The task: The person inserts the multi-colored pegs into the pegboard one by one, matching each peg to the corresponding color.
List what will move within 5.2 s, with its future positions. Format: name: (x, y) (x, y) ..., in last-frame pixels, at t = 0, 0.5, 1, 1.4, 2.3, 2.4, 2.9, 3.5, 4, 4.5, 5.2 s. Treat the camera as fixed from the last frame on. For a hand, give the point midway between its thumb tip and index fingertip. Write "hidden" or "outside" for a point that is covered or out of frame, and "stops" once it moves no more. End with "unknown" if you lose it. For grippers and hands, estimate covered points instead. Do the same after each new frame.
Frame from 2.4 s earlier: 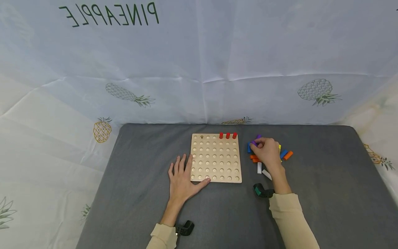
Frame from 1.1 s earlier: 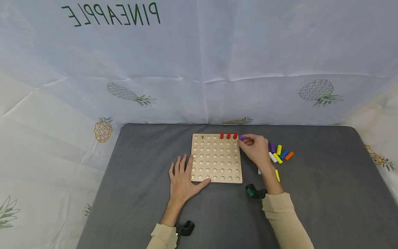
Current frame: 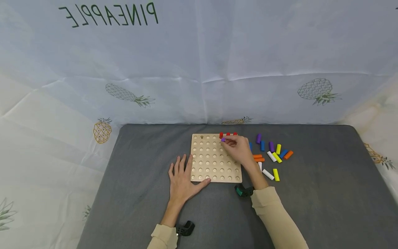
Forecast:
right hand: (222, 142) (222, 142) (221, 143) (221, 142) (221, 141) (221, 140) (220, 142) (221, 142) (224, 142) (239, 136) (256, 134)

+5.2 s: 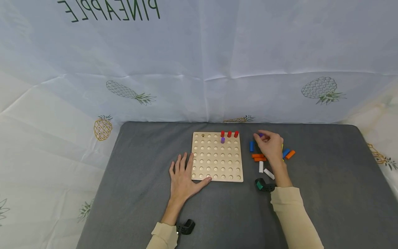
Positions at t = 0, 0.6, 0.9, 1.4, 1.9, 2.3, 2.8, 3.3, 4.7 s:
purple peg: (261, 136) (263, 135) (262, 135) (260, 136) (259, 136) (256, 136) (253, 135) (250, 136) (232, 139)
right hand: (258, 133) (262, 134) (262, 135) (261, 135) (260, 136) (257, 137) (254, 136) (250, 137) (232, 140)

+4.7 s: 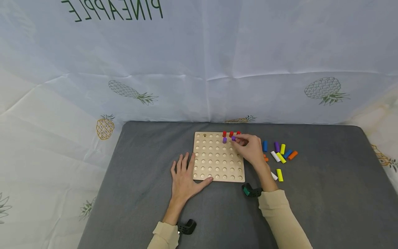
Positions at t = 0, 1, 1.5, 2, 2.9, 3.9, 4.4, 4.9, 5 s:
right hand: (234, 140) (232, 142) (232, 142) (234, 142) (257, 141) (279, 143) (278, 145) stops

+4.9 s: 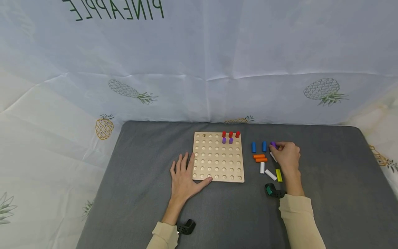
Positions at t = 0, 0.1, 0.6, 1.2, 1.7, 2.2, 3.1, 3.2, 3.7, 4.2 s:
purple peg: (274, 145) (274, 144) (272, 142) (264, 140) (256, 140) (247, 139) (239, 140) stops
right hand: (276, 146) (275, 145) (274, 144) (265, 142) (256, 142) (247, 140) (238, 141) stops

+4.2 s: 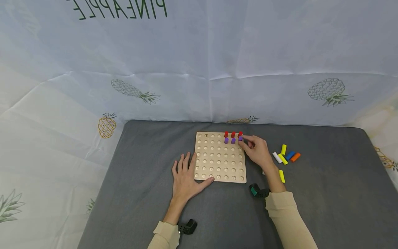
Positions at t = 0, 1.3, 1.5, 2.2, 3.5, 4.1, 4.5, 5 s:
blue peg: (257, 148) (257, 148) (257, 148) (257, 148) (255, 146) (255, 145) (252, 143) (246, 143)
right hand: (241, 141) (241, 143) (244, 142) (255, 147) (255, 146) (254, 145) (252, 145) (246, 145)

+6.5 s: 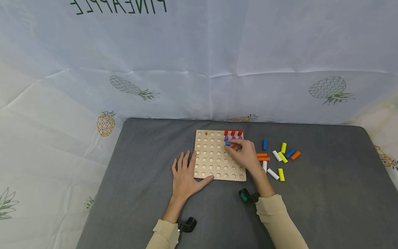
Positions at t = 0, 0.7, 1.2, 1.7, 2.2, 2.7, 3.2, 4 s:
right hand: (227, 146) (225, 146) (226, 146) (237, 144) (252, 142) (265, 141) stops

